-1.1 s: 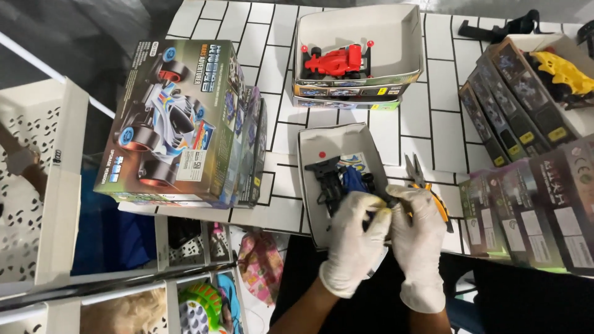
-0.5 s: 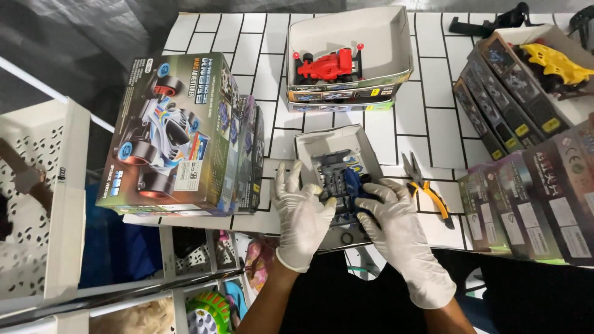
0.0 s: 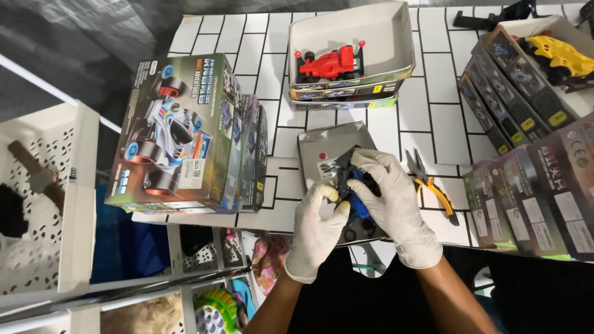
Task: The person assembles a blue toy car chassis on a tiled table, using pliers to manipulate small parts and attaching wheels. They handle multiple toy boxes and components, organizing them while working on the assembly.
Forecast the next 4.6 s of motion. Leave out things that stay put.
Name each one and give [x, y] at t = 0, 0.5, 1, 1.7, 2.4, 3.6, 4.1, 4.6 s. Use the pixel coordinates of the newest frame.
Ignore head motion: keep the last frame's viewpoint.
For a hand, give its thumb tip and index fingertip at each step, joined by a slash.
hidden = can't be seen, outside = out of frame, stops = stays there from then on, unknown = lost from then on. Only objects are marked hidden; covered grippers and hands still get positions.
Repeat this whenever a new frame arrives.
black toy car chassis: [346, 179] [347, 186] [346, 189] [343, 192] [341, 201] [339, 191] [341, 191] [332, 195]
left hand: [350, 202]/[336, 198] [357, 202]/[349, 177] [341, 191]/[345, 176] [355, 207]/[342, 175] [338, 192]/[336, 185] [339, 188]/[336, 177] [341, 192]/[339, 182] [331, 180]/[329, 168]
right hand: [347, 182]/[351, 161] [354, 182]/[359, 171] [357, 177]/[363, 168] [345, 178]/[350, 174] [352, 182]/[353, 174] [341, 188]/[341, 175] [341, 194]/[339, 177] [359, 182]/[354, 169]

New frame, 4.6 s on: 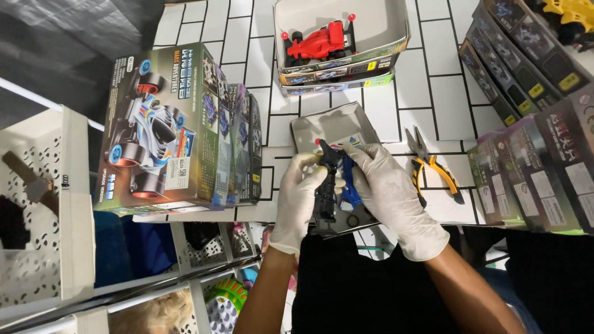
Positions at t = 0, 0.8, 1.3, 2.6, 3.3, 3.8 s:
black toy car chassis: [326, 186] [335, 188] [341, 187] [340, 188] [335, 159] [335, 159]
left hand: [326, 169]/[322, 156] [334, 173]/[327, 164] [343, 175]/[333, 166] [333, 171]/[330, 157] [318, 186]/[303, 169] [312, 182]/[297, 181]
right hand: [356, 168]/[350, 156] [350, 172]/[350, 169] [343, 174]/[350, 177] [350, 171]/[359, 149] [372, 155]/[368, 137] [365, 153]/[373, 152]

